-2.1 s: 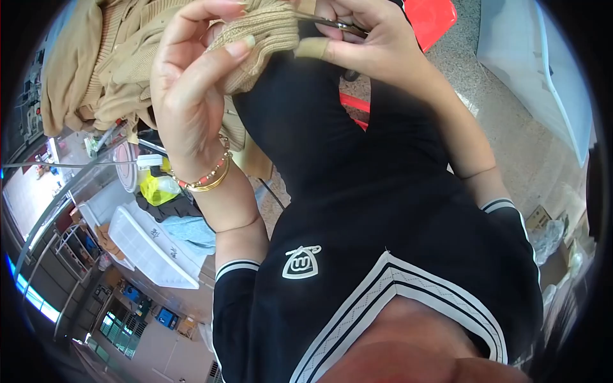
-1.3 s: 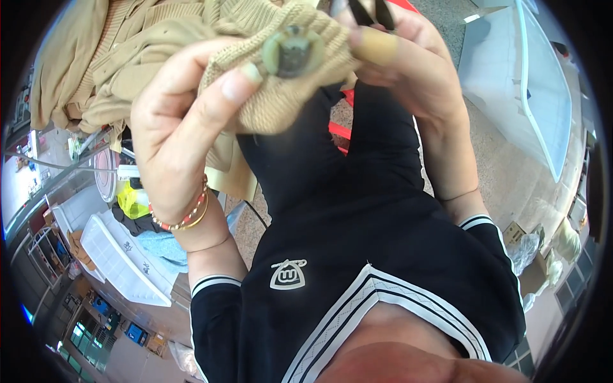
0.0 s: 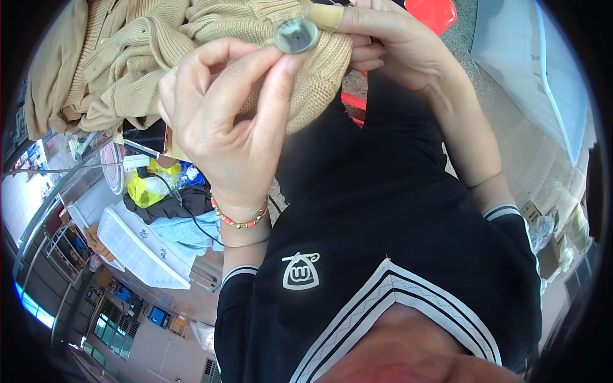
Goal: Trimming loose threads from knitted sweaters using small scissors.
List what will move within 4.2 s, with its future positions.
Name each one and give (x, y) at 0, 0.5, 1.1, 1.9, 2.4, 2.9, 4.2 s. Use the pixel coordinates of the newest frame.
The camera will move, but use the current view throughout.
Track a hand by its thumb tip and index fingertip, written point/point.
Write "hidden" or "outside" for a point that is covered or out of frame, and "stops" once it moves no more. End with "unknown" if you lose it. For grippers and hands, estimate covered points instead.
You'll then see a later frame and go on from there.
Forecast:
beige knitted cardigan with buttons: (244, 29) (247, 40) (279, 56) (243, 11) (221, 13) (224, 12) (192, 48)
small metal thread snips: (367, 16) (365, 16) (359, 16) (334, 24) (307, 19) (309, 25) hidden
left hand: (282, 67)/(271, 49) (278, 49)/(268, 43) (261, 34)/(258, 30) (258, 31)/(260, 29) (256, 30)/(256, 30) (269, 26)/(269, 31) (256, 115)/(220, 97)
right hand: (314, 10)/(312, 33) (310, 51)/(294, 12) (349, 39)/outside (356, 32)/(336, 7) (354, 25)/(331, 2) (359, 31)/(326, 10) (366, 41)/(375, 30)

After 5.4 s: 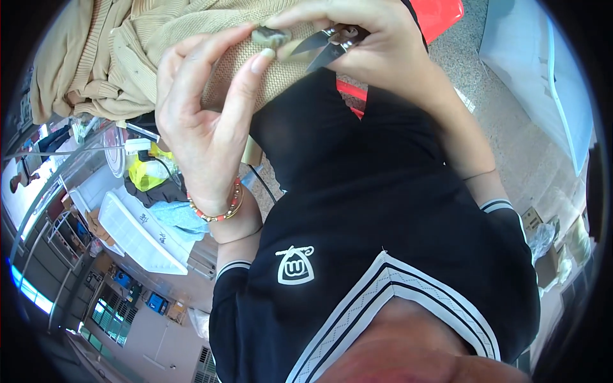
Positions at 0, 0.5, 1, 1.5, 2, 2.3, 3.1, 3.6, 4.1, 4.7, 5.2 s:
beige knitted cardigan with buttons: (225, 53) (229, 25) (213, 11) (218, 13) (211, 17) (218, 12) (214, 73) (241, 44) (231, 43) (229, 21) (218, 23)
small metal thread snips: (333, 40) (336, 9) (331, 24) (324, 24) (300, 23) (311, 19) (340, 19) (411, 37) (331, 33) (331, 5) (327, 19)
left hand: (259, 59)/(247, 33) (235, 42)/(239, 30) (239, 34)/(238, 26) (243, 31)/(238, 29) (240, 33)/(239, 30) (246, 31)/(245, 28) (212, 116)/(203, 105) (239, 62)/(234, 40) (221, 60)/(212, 36) (247, 57)/(229, 33) (244, 55)/(227, 37)
right hand: (296, 48)/(270, 14) (283, 25)/(273, 22) (290, 46)/outside (310, 46)/(301, 4) (297, 37)/outside (299, 30)/(288, 7) (307, 44)/(317, 24) (336, 47)/outside (285, 46)/(249, 31) (267, 22)/(265, 15) (314, 46)/outside

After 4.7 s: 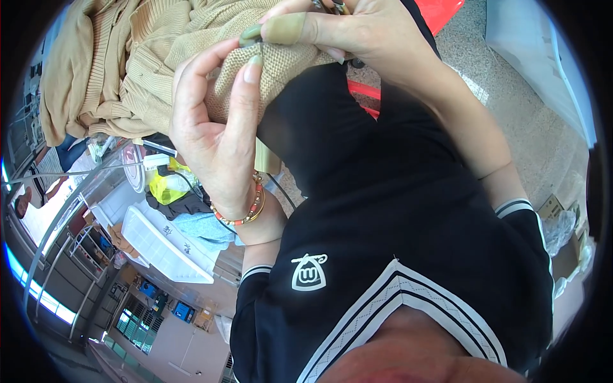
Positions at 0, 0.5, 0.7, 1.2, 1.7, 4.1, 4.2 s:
beige knitted cardigan with buttons: (230, 34) (220, 36) (220, 34) (219, 38) (215, 37) (261, 72) (259, 73)
small metal thread snips: (330, 7) (327, 22) (321, 35) (306, 32) (301, 33) (365, 91) (359, 85)
left hand: (254, 68)/(233, 45) (250, 67)/(231, 50) (256, 65)/(236, 47) (257, 67)/(238, 49) (261, 67)/(241, 49) (248, 67)/(248, 44) (245, 66)/(245, 44)
right hand: (268, 32)/(266, 24) (319, 51)/(296, 2) (304, 55)/(285, 13) (317, 57)/(305, 11) (310, 54)/(302, 9) (333, 90)/(318, 61) (332, 91)/(316, 58)

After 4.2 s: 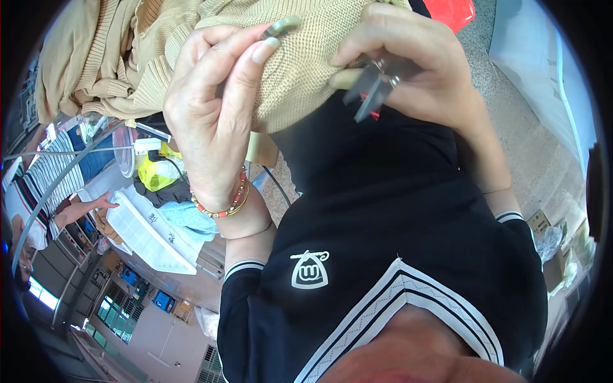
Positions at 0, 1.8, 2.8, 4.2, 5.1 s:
beige knitted cardigan with buttons: (278, 57) (328, 62) (224, 70) (264, 49) (255, 48)
small metal thread snips: (378, 84) (378, 30) (235, 43) hidden (313, 14)
left hand: (263, 49)/(268, 26) (311, 41)/(316, 19) (212, 55)/(212, 41) (218, 68)/(215, 40) (232, 37)/(229, 22)
right hand: (350, 87)/(340, 51) (410, 48)/(400, 14) (282, 54)/(249, 27) outside (326, 34)/outside

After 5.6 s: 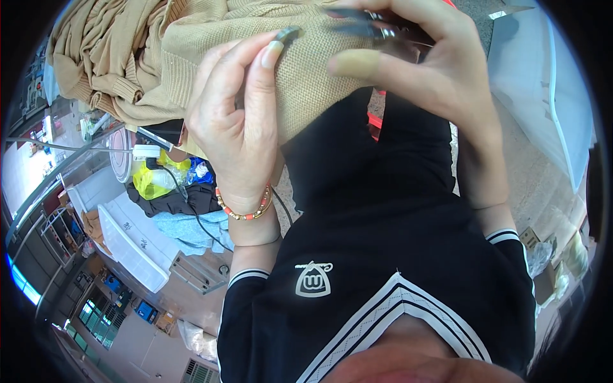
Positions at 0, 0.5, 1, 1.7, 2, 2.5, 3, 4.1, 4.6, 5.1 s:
beige knitted cardigan with buttons: (287, 62) (307, 66) (285, 38) (303, 77) (297, 77) (300, 81) (259, 95) (298, 93) (299, 80) (295, 64)
small metal thread snips: (374, 25) (387, 4) (362, 28) (356, 37) (350, 42) (344, 45) (374, 39) (392, 81) (352, 35) (354, 30)
left hand: (272, 48)/(272, 33) (294, 60)/(283, 34) (310, 68)/(308, 44) (275, 65)/(253, 39) (279, 65)/(275, 52) (269, 61)/(263, 55) (180, 98)/(187, 84) (279, 89)/(270, 62) (285, 86)/(276, 60) (280, 73)/(272, 59)
right hand: (337, 66)/(334, 15) (353, 14)/outside (351, 49)/(332, 2) (358, 59)/(334, 13) (359, 61)/(337, 19) (356, 61)/(328, 24) (351, 68)/(342, 24) (388, 85)/(346, 34) (336, 64)/(303, 40) (330, 54)/(303, 37)

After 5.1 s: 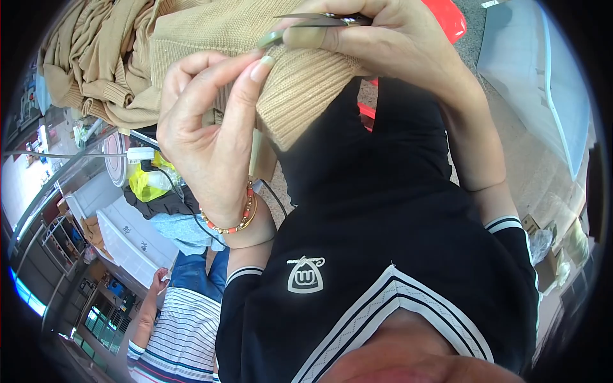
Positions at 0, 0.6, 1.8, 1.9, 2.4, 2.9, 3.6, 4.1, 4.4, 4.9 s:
beige knitted cardigan with buttons: (278, 57) (275, 58) (271, 51) (272, 53) (272, 57) (280, 54) (240, 54) (265, 86) (268, 82) (260, 92)
small metal thread snips: (335, 19) (328, 18) (308, 31) (305, 35) (296, 41) (378, 15) (362, 97) (381, 110) (374, 106) (301, 117)
left hand: (263, 68)/(254, 54) (253, 51)/(245, 48) (248, 50)/(245, 45) (249, 53)/(245, 44) (250, 60)/(244, 51) (267, 81)/(240, 61) (189, 100)/(178, 98) (240, 126)/(240, 118) (233, 122)/(206, 100) (227, 119)/(228, 87)
right hand: (312, 45)/(284, 30) (301, 42)/(278, 26) (362, 39)/(373, 31) (361, 42)/(372, 34) (353, 54)/(353, 41) (348, 49)/outside (367, 63)/(356, 54) (376, 95)/(337, 82) (366, 94)/(333, 79) (316, 136)/(268, 105)

